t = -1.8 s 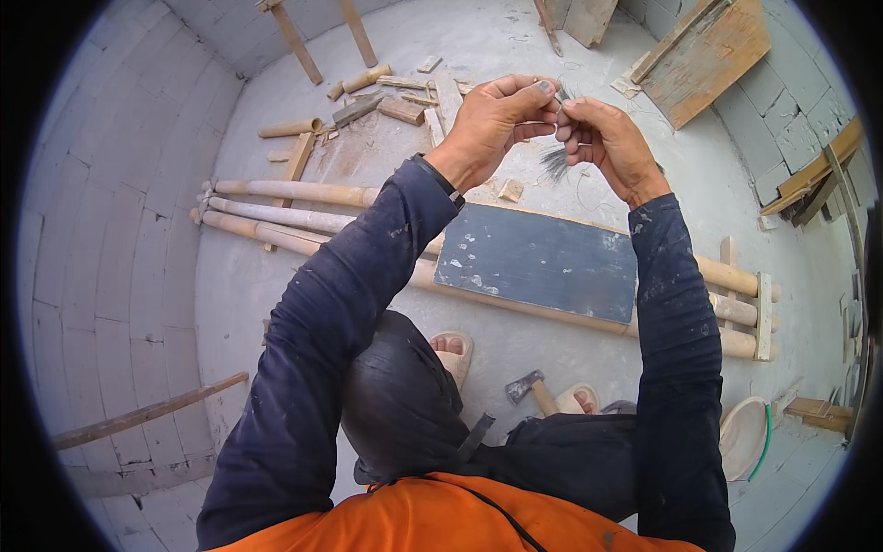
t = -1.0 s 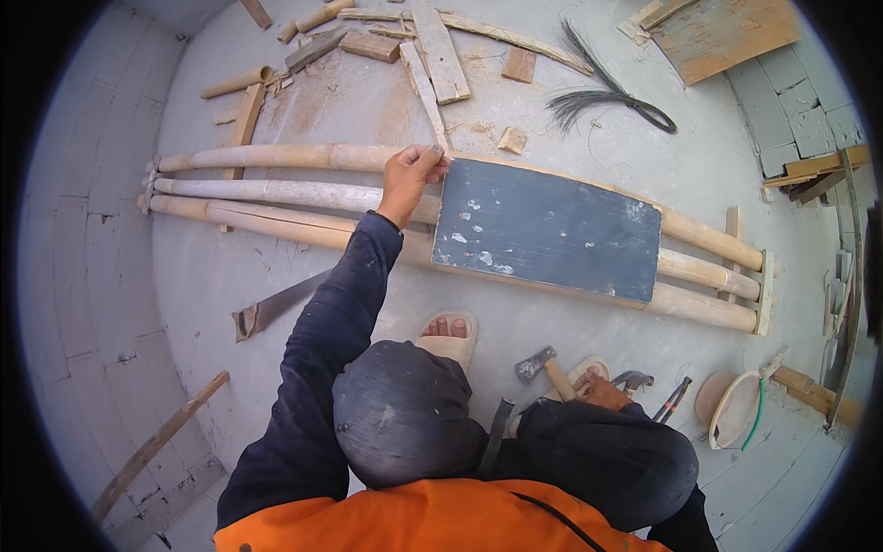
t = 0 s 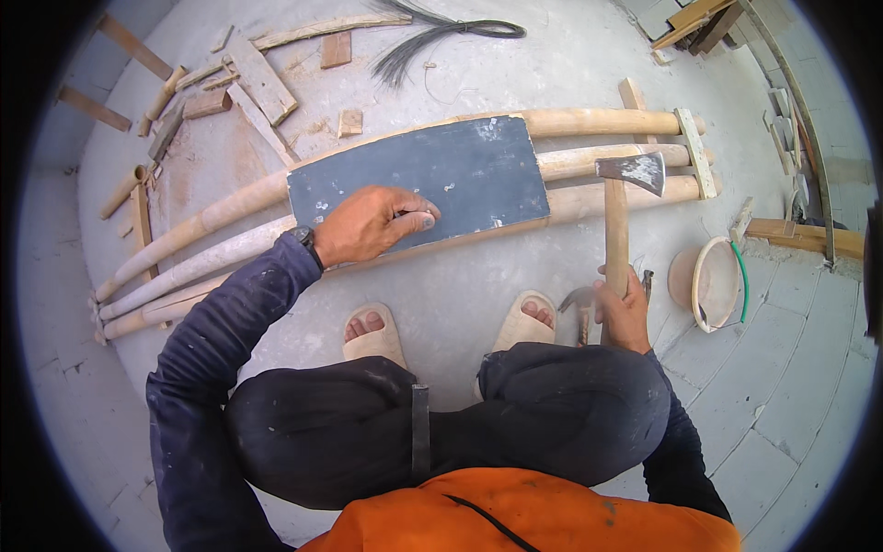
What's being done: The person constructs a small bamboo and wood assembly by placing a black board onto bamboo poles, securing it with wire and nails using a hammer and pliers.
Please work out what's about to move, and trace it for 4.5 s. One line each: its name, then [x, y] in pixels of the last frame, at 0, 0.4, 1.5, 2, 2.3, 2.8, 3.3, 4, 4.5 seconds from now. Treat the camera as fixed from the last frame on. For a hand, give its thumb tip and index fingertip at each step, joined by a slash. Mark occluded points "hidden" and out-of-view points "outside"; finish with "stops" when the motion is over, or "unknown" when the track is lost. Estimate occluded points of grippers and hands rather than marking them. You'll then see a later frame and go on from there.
wooden-handled hatchet: [617, 221] [585, 202] [334, 223] [324, 255] [321, 264] [318, 261] [319, 250] [296, 245] [277, 237]
small nail: [433, 217] [297, 224] [327, 251] [328, 251] [328, 255] [330, 252] [329, 249] hidden hidden
left hand: [419, 215]/[418, 212] [296, 224]/[308, 233] [323, 257]/[327, 252] [329, 257]/[327, 252] [331, 258]/[329, 253] [334, 258]/[331, 253] [329, 260]/[324, 250] [320, 258]/[304, 250] [320, 259]/[303, 249]
right hand: [599, 276]/[599, 267] [588, 264]/[587, 238] [457, 260]/[439, 213] [431, 277]/[416, 237] [424, 275]/[406, 240] [426, 279]/[411, 244] [429, 273]/[415, 241] [409, 267]/[411, 237] [396, 263]/[402, 231]

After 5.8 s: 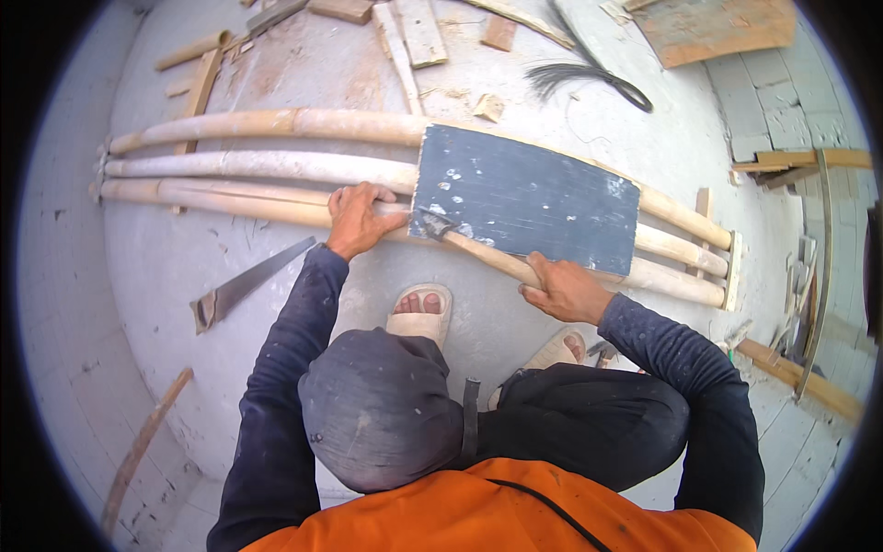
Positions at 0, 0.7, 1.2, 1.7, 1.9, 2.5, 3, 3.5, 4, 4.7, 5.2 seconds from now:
wooden-handled hatchet: [476, 248] [612, 341] [626, 351] [626, 351] [621, 337] [633, 393] [541, 424] hidden hidden hidden hidden
bamboo pole frame with dark board: [527, 200] [527, 200] [559, 215] [623, 228] [740, 270] stops
thin strand of tie wire: hidden hidden hidden hidden hidden [643, 358] [665, 335] [686, 311] [746, 265] [697, 247] [688, 290]
left hand: [404, 220]/[386, 203] [569, 163]/[561, 139] [603, 187]/[574, 160] [595, 186]/[561, 163] [591, 186]/[561, 166] [580, 176]/[560, 162] [539, 146]/[539, 143] [756, 322]/[743, 327] [818, 218]/[811, 226] [754, 255]/[747, 250] [751, 288]/[747, 283]
right hand: [526, 297]/[533, 273] [569, 369]/[572, 368] [669, 271]/[646, 277] [651, 288]/[630, 290] [578, 341]/[601, 322] [603, 391]/[615, 391] [595, 393]/[599, 401] [740, 336]/[728, 332] [759, 343]/[751, 340] [678, 302]/[674, 297] [671, 300]/[667, 298]

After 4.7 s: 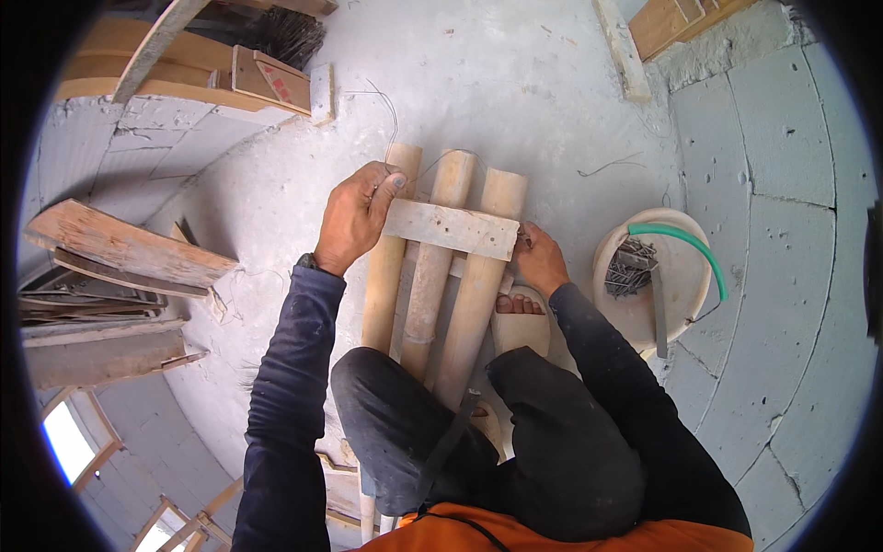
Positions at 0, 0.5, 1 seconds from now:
thin strand of tie wire: [444, 155] [516, 164] [468, 200]
left hand: [400, 170]/[398, 171] [469, 190]/[465, 181] [450, 236]/[451, 229]
right hand: [522, 232]/[518, 224] [516, 254]/[516, 245] [533, 286]/[529, 284]

